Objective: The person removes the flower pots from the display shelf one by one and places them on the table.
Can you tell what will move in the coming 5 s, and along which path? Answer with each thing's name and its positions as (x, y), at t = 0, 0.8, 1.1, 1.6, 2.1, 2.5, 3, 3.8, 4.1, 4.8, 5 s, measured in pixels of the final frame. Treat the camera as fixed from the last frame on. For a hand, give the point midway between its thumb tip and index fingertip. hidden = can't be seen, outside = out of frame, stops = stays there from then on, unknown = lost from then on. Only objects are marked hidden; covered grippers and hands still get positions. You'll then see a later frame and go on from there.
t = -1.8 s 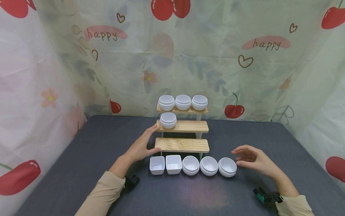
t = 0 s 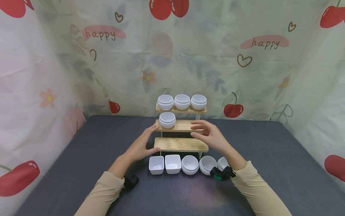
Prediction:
round white flower pot: (167, 120) (167, 120) (167, 120) (167, 120) (167, 121) (168, 119) (168, 120) (170, 122) (170, 124) (170, 128) (171, 129)
right hand: (191, 128) (175, 122) (172, 120) (171, 120) (171, 120) (172, 120) (173, 120) (175, 123) (175, 124) (175, 129) (175, 130)

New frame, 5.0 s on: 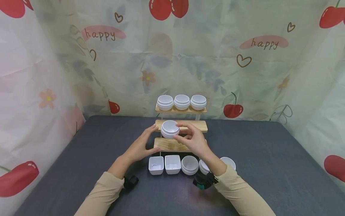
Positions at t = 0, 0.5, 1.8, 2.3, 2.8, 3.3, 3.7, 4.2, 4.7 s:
round white flower pot: (170, 129) (171, 131) (168, 142) (167, 146) (165, 151) (163, 156) (160, 161) (157, 167) (157, 169)
right hand: (175, 130) (175, 132) (173, 142) (172, 146) (171, 150) (169, 155) (167, 159) (165, 165) (164, 168)

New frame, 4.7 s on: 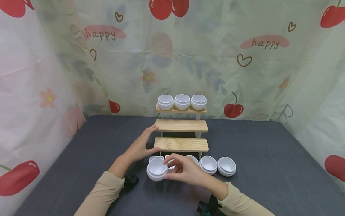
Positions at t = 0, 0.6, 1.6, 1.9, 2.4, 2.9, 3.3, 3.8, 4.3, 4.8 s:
round white flower pot: (157, 169) (156, 173) (155, 179) (155, 180) (155, 182) stops
right hand: (164, 168) (164, 172) (162, 178) (162, 180) (162, 181) (161, 182) (162, 183) (162, 183) (163, 177) (169, 156)

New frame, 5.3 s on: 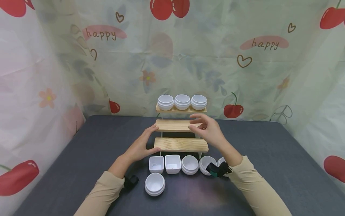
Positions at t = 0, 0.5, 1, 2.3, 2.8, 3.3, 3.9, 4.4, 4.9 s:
round white flower pot: (199, 102) (199, 102) (199, 102) (200, 102) (200, 103) (198, 106) (197, 110) (194, 115) (191, 120)
right hand: (188, 122) (203, 106) (201, 104) (202, 103) (202, 105) (201, 108) (200, 113) (197, 118) (194, 122)

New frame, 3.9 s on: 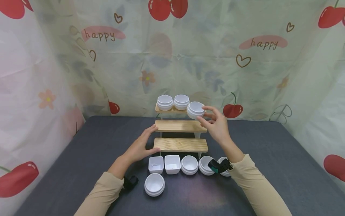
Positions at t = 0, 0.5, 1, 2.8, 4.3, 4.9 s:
round white flower pot: (196, 110) (193, 115) (190, 120) (181, 135) (178, 149) (177, 156)
right hand: (199, 113) (196, 118) (194, 122) (187, 139) (183, 151) (183, 158)

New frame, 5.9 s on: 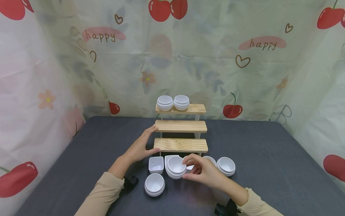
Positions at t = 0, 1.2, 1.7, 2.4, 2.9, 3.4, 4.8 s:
round white flower pot: (176, 167) (175, 178) (175, 181) (175, 183) stops
right hand: (183, 168) (182, 179) (182, 181) (182, 183) (182, 184) (182, 184) (184, 147)

